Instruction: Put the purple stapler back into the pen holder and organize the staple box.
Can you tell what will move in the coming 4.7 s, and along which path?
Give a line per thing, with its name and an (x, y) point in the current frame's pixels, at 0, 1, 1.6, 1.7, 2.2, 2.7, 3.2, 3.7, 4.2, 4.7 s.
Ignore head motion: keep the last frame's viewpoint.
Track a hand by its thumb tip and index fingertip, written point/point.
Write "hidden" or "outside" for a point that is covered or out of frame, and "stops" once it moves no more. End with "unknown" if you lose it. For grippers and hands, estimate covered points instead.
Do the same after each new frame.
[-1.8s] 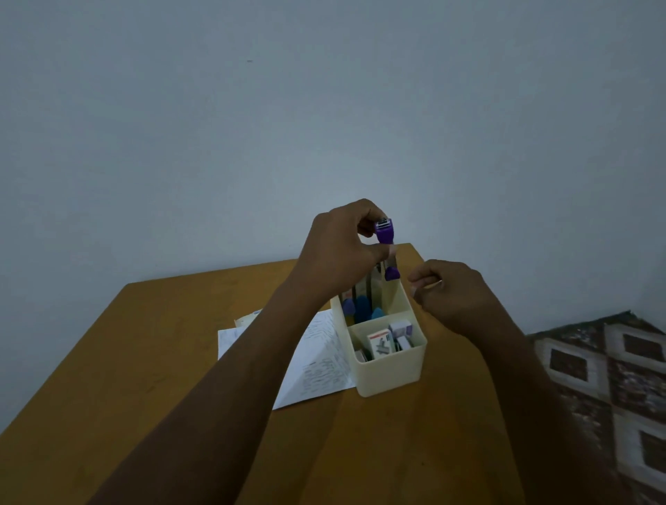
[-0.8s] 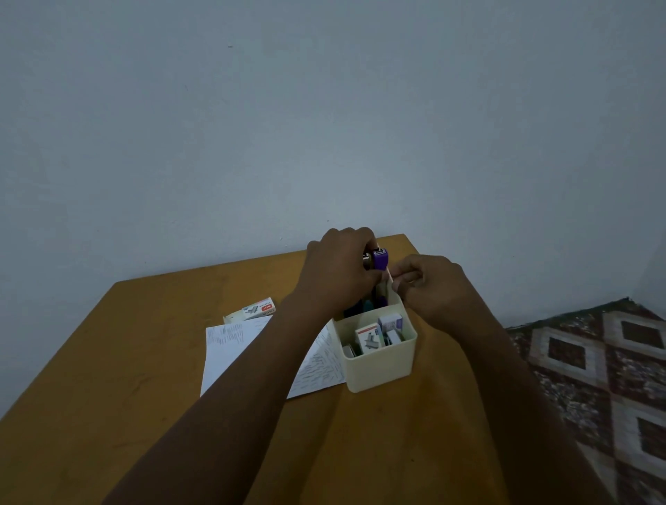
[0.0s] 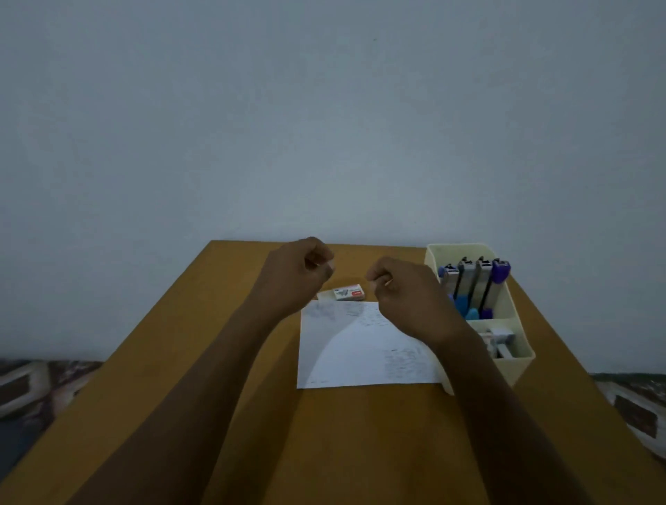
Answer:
white and red staple box: (349, 293) (336, 289) (348, 306) (348, 306) (347, 308) (346, 309) (345, 309) (343, 309) stops
left hand: (332, 262)/(333, 258) (307, 279)/(311, 272) (324, 306)/(326, 296) (322, 305)/(326, 290) (320, 315)/(322, 300) (316, 312)/(322, 299) (313, 305)/(324, 289) (319, 302)/(323, 295) (325, 308)/(324, 299) (327, 304)/(325, 298)
right hand: (382, 285)/(368, 281) (342, 294)/(342, 277) (352, 310)/(351, 297) (353, 311)/(352, 297) (351, 312)/(349, 298) (348, 317)/(348, 299) (347, 314)/(346, 300) (343, 317)/(347, 297) stops

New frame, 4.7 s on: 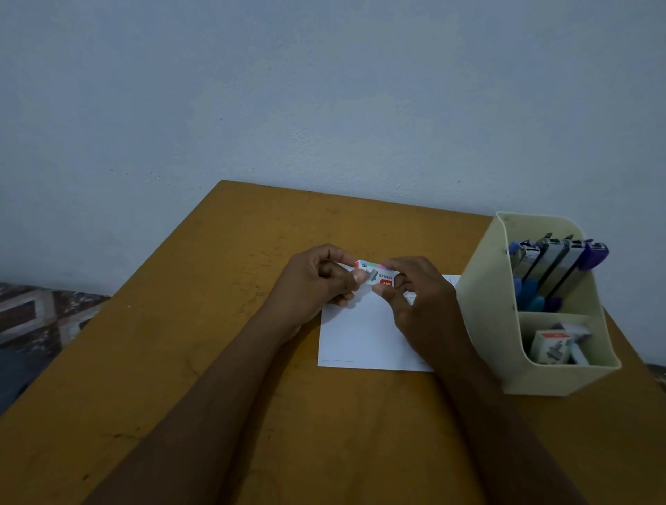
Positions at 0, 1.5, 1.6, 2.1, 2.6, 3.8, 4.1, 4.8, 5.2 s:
white and red staple box: (376, 275) (559, 302) (565, 324) (572, 336) (551, 346) (557, 336) (547, 340) (553, 320) (549, 329)
small staple box with red-orange end: (551, 348) (551, 348) (551, 348) hidden hidden hidden hidden (564, 354) (559, 350)
left hand: (361, 272)/(357, 264) (550, 279)/(567, 263) (561, 301)/(580, 284) (577, 321)/(589, 299) (565, 338)/(575, 322) (571, 330)/(584, 319) (563, 319)/(562, 310) (564, 298)/(565, 292) (562, 305)/(553, 305)
right hand: (375, 285)/(382, 263) (590, 313)/(567, 298) (588, 325)/(569, 298) (576, 333)/(564, 297) (567, 324)/(553, 299) (568, 326)/(555, 293) (571, 330)/(568, 312) (569, 349)/(584, 344) (567, 347)/(570, 335)

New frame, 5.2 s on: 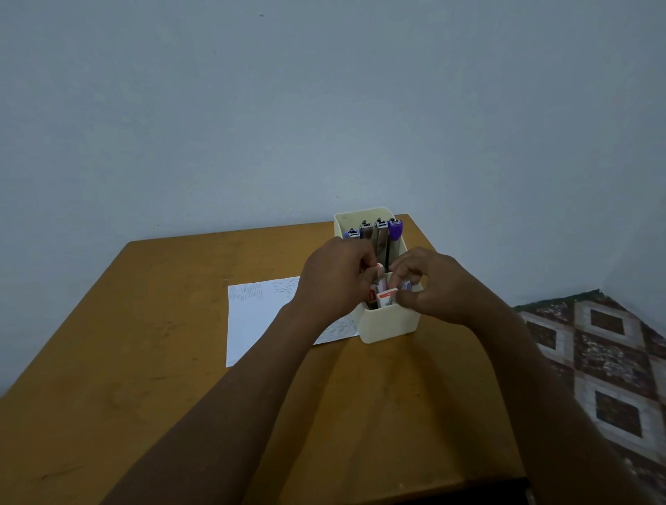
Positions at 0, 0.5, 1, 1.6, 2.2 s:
left hand: (380, 266)/(375, 268) (378, 272)/(372, 271) (374, 270)/(371, 270) (372, 273)/(391, 270) (365, 288)/(388, 282)
right hand: (391, 294)/(389, 285) (397, 291)/(392, 289) (403, 279)/(397, 285) (405, 280)/(399, 288) (402, 285)/(394, 281)

